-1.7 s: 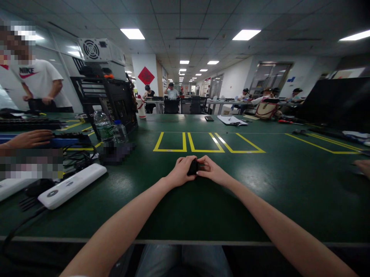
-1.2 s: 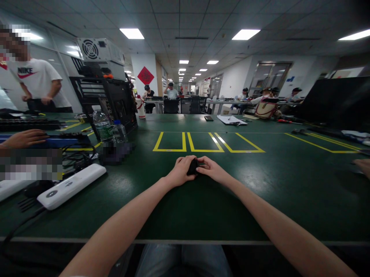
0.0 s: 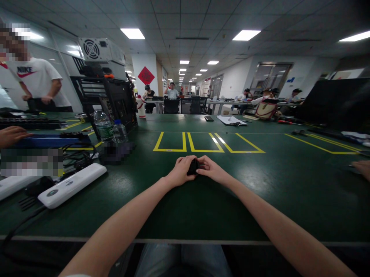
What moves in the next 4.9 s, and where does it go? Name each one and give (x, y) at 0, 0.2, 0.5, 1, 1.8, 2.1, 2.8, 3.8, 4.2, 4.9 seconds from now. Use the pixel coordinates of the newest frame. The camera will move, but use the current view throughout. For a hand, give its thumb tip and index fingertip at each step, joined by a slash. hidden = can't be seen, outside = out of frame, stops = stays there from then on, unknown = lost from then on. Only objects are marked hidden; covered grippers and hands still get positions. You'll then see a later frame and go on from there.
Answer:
black computer mouse: (193, 167) (192, 167) (193, 167) (193, 167) (193, 167) (193, 167) (193, 167) (175, 179) (59, 218) (192, 163)
left hand: (195, 176)/(199, 158) (196, 176)/(198, 158) (196, 176)/(198, 158) (196, 176)/(199, 158) (195, 176)/(198, 158) (196, 176)/(198, 158) (196, 176)/(198, 158) (180, 191)/(182, 171) (68, 219)/(76, 194) (198, 173)/(198, 158)
right hand: (198, 171)/(196, 163) (198, 167)/(198, 163) (198, 169)/(195, 162) (197, 167)/(196, 160) (198, 174)/(197, 163) (198, 167)/(196, 161) (198, 168)/(195, 160) (181, 185)/(178, 172) (54, 224)/(66, 208) (197, 165)/(194, 159)

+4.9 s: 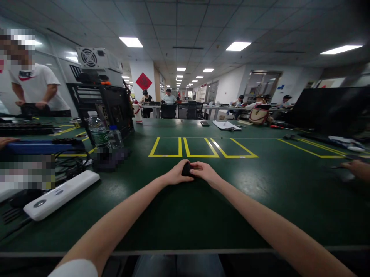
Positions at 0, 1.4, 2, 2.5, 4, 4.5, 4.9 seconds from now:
right hand: (191, 171)/(189, 165) (195, 173)/(194, 170) stops

